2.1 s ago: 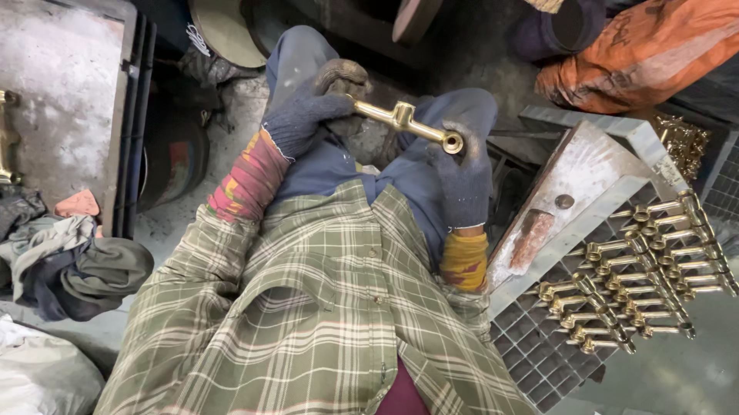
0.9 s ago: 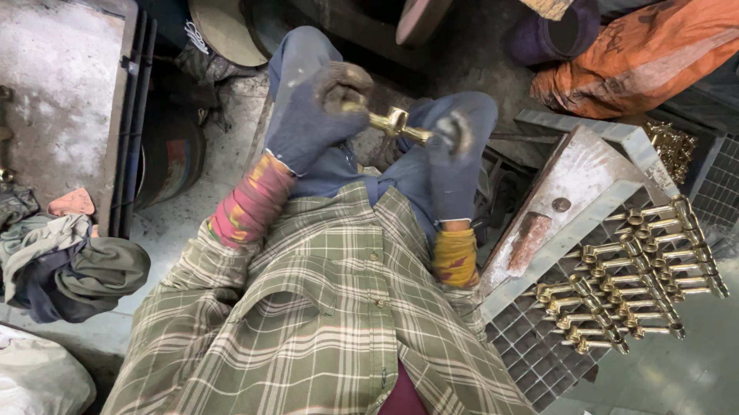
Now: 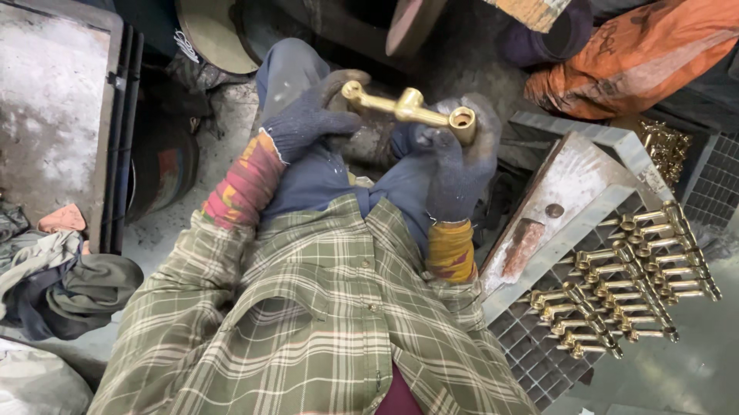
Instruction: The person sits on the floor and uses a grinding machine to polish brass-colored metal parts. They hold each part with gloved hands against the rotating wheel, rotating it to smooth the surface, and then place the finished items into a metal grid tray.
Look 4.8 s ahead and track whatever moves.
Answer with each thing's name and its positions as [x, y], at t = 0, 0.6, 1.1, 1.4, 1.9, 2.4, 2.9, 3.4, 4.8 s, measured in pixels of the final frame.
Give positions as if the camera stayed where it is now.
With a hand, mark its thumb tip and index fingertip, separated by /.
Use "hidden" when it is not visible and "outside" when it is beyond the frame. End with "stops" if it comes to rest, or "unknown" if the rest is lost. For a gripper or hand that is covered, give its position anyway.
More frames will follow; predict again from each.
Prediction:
brass faucet pipe fitting: [408, 110] [387, 64] [381, 75] [407, 76] [396, 68] [382, 74] [392, 99] [382, 92] [370, 95]
left hand: [355, 125]/[361, 90] [359, 52]/[352, 44] [362, 59]/[354, 66] [375, 70]/[377, 45] [369, 55]/[369, 45] [353, 85]/[351, 57] [381, 120]/[386, 87] [371, 59]/outside [345, 49]/[348, 46]
right hand: [439, 128]/[463, 104] [418, 95]/[424, 87] [406, 90]/[417, 68] [427, 97]/[432, 91] [422, 75]/[418, 83] [429, 78]/[410, 72] [402, 106]/[402, 79] [369, 139]/[369, 122] [421, 106]/[383, 122]

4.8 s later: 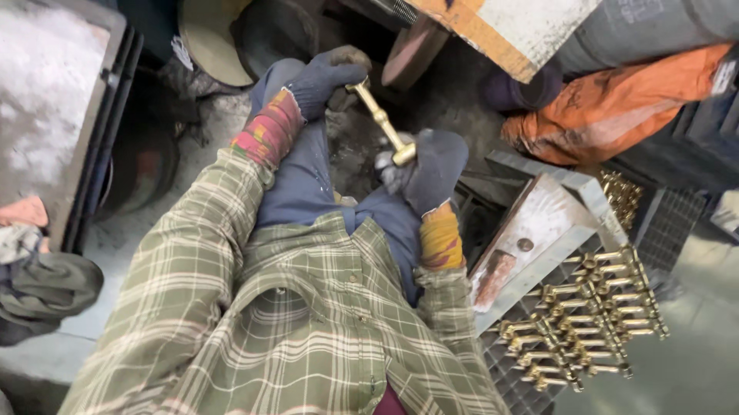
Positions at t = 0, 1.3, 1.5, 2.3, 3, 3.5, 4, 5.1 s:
brass faucet pipe fitting: [380, 116] [397, 102] [405, 105] [395, 105] [399, 96] [405, 98] [408, 103] [390, 112]
left hand: [361, 71]/[364, 69] [363, 50]/[375, 71] [368, 85]/[379, 83] [371, 76]/[366, 89] [367, 88]/[372, 69] [367, 83]/[371, 78] [387, 81]/[390, 82] [364, 108]/[363, 94]
right hand: [427, 132]/[389, 142] [435, 111]/[436, 93] [440, 118]/[456, 82] [432, 87]/[416, 100] [425, 119]/[443, 100] [444, 116]/[450, 109] [449, 111]/[433, 127] [424, 140]/[435, 120]

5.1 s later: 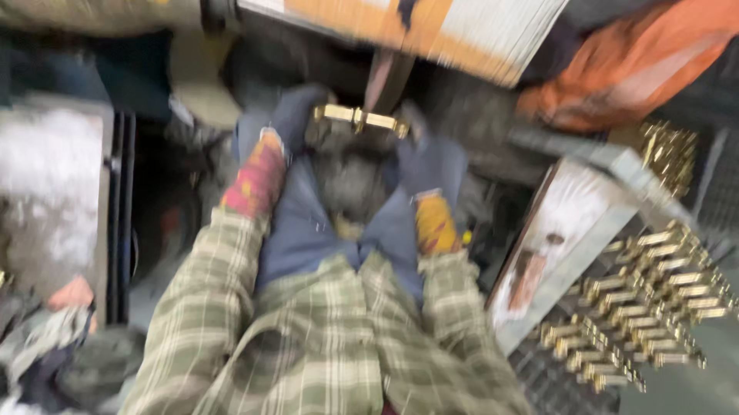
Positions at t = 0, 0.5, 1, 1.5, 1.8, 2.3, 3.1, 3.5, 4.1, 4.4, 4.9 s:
brass faucet pipe fitting: [359, 118] [368, 97] [365, 98] [362, 96] [364, 98] [359, 91] [361, 94] [351, 92] [391, 194] [366, 185] [396, 115]
left hand: [331, 119]/[329, 104] [335, 76]/[343, 71] [335, 73]/[339, 76] [330, 71]/[336, 72] [337, 77]/[337, 78] [322, 71]/[330, 72] [329, 68]/[331, 70] [316, 59]/[325, 64] [359, 225]/[368, 201] [321, 101]/[334, 114] [352, 86]/[356, 81]
right hand: [399, 141]/[409, 116] [406, 110]/[404, 97] [407, 104]/[403, 99] [406, 118]/[407, 100] [412, 99]/[399, 115] [392, 110]/[391, 112] [396, 113]/[410, 87] [389, 106]/[387, 111] [354, 237]/[361, 203] [374, 212]/[369, 216] [430, 127]/[431, 106]

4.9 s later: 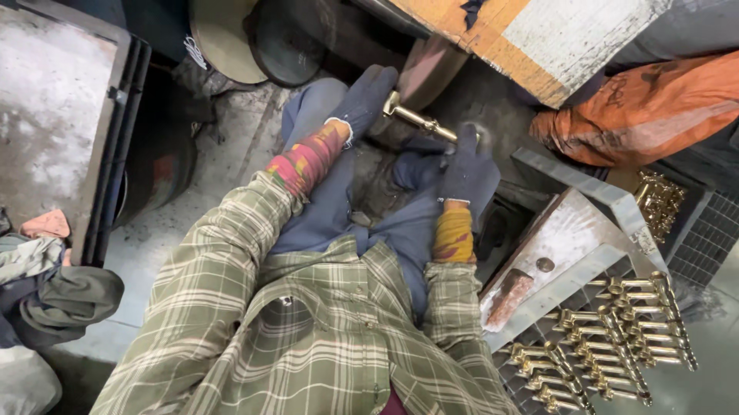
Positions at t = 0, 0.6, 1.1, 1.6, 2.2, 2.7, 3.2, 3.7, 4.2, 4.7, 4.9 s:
brass faucet pipe fitting: [428, 124] [421, 117] [425, 126] [430, 110] [391, 114] [402, 109] [400, 112] [400, 106] [404, 103] stops
left hand: [391, 87]/[395, 83] [383, 80]/[386, 81] [391, 88]/[393, 87] [388, 57]/[387, 80] [363, 74]/[368, 77] [377, 76]/[371, 89] [372, 94]/[376, 85] [375, 80]/[381, 77] [375, 75]/[376, 77] [368, 61]/[374, 82] [377, 72]/[375, 77]
right hand: [460, 142]/[467, 123] [444, 130]/[456, 128] [453, 148]/[454, 132] [465, 103]/[456, 105] [410, 139]/[434, 107] [437, 123]/[436, 126] [450, 134]/[447, 140] [436, 117]/[423, 137] [451, 111]/[428, 129] [437, 122]/[439, 110] [448, 107]/[433, 122]

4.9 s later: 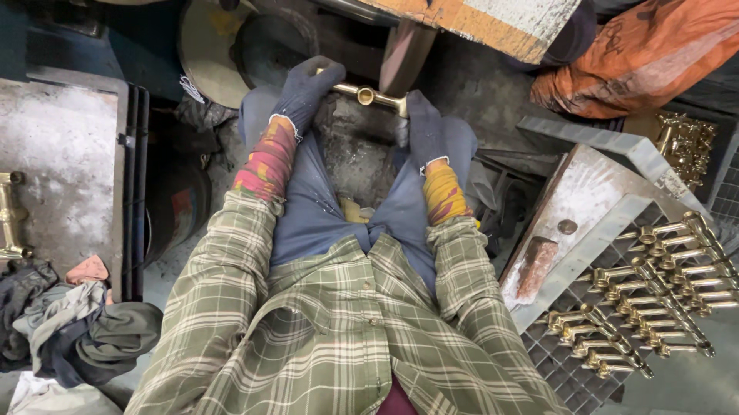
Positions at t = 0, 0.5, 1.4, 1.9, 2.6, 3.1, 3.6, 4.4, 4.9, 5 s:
brass faucet pipe fitting: [366, 96] [361, 92] [364, 91] [353, 92] [376, 174] [391, 119] [400, 114] [403, 111] stops
left hand: [337, 74]/[338, 79] [326, 68]/[331, 66] [333, 67]/[335, 68] [317, 54]/[324, 68] [322, 107]/[333, 106] [352, 98]/[358, 89] [356, 87]/[366, 95] [360, 90]/[363, 88] [372, 73]/[367, 90] [358, 80]/[325, 104]
right hand: [414, 93]/[404, 111] [394, 114]/[396, 99] [399, 110]/[407, 92] [392, 103]/[388, 112] [370, 219]/[363, 213] [421, 129]/[419, 111] [431, 104]/[428, 99] [440, 103]/[435, 103] [440, 109]/[429, 129] [436, 117]/[438, 124]

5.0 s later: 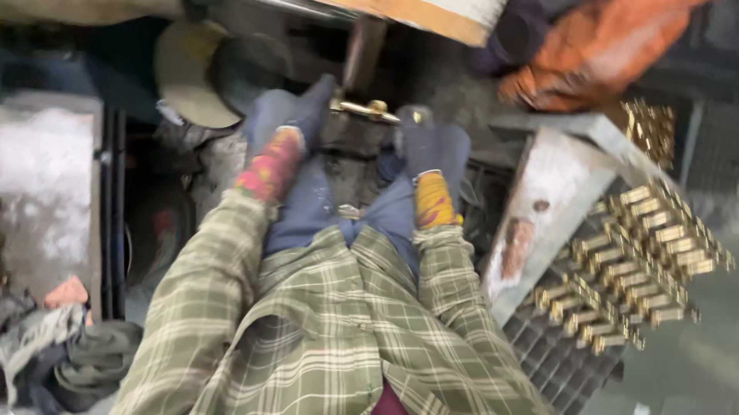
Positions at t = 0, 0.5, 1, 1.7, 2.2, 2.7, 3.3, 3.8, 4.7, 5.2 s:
brass faucet pipe fitting: [376, 112] [351, 134] [341, 132] [374, 149] [374, 129] [367, 144] [367, 139] [366, 136] [369, 117] [370, 134]
left hand: [323, 82]/[295, 109] [348, 113]/[335, 104] [347, 122]/[334, 101] [373, 133]/[360, 114] [366, 137]/[364, 113] [365, 114]/[363, 117] [361, 121]/[361, 110] [361, 106]/[358, 110] [360, 117]/[360, 109] [360, 108]/[362, 107]
right hand: [405, 112]/[408, 118] [459, 150]/[492, 132] [510, 173]/[568, 171] [454, 147]/[470, 131] [359, 148]/[366, 116] [360, 141]/[357, 149] [354, 153]/[359, 143] [358, 126]/[357, 140] [358, 134]/[365, 116] [356, 142]/[355, 149]

